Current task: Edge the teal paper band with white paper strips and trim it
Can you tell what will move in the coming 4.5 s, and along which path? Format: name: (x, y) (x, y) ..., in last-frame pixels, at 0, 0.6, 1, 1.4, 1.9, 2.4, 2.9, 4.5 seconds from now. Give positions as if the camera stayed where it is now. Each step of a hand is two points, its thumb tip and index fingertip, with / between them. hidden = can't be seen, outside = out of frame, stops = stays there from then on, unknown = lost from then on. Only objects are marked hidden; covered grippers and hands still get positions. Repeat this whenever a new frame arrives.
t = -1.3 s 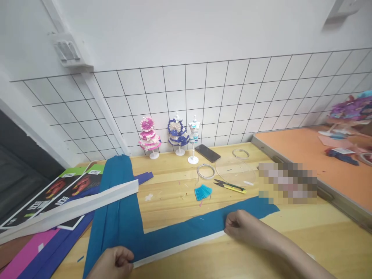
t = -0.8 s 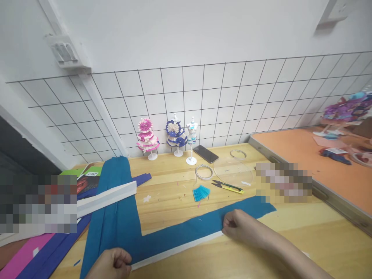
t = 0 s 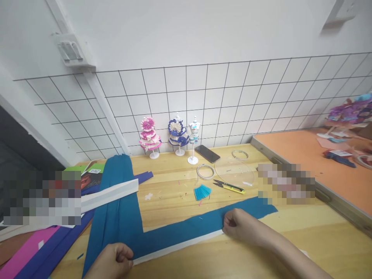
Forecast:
left hand: (130, 261)/(130, 260) (129, 264)/(132, 259) (129, 259)/(130, 266) (132, 264)/(130, 267) (130, 264)/(128, 271) (128, 263)/(126, 270) (125, 258)/(126, 261) unknown

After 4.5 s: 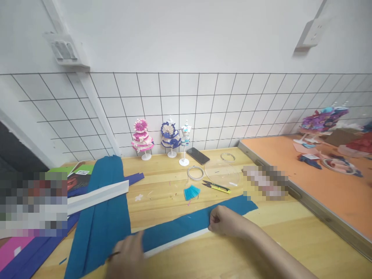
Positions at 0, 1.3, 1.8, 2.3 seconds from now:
teal paper band: (195, 222) (199, 216) stops
narrow white paper strip: (193, 236) (208, 226) stops
right hand: (216, 229)/(215, 232) (255, 205)/(251, 204) (257, 204)/(252, 197) (257, 212)/(248, 206)

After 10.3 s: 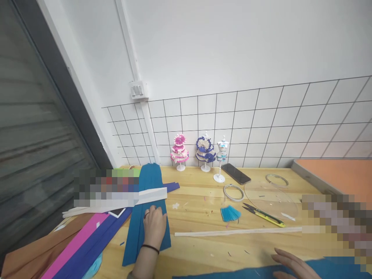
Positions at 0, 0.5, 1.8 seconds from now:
left hand: (164, 215)/(163, 213) (187, 234)/(188, 235) (187, 235)/(189, 237)

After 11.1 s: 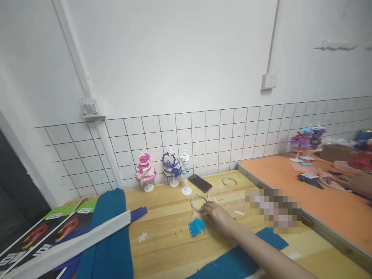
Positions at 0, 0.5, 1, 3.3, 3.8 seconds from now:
teal paper band: (234, 262) (234, 262) (234, 262) (217, 277) (218, 278)
narrow white paper strip: (256, 275) (256, 275) (256, 275) outside outside
silver wire coil: (199, 203) (198, 201) (204, 192) outside hidden
right hand: (206, 214)/(203, 215) (199, 210)/(200, 209) (203, 200)/(205, 208) outside (216, 261)/(219, 271)

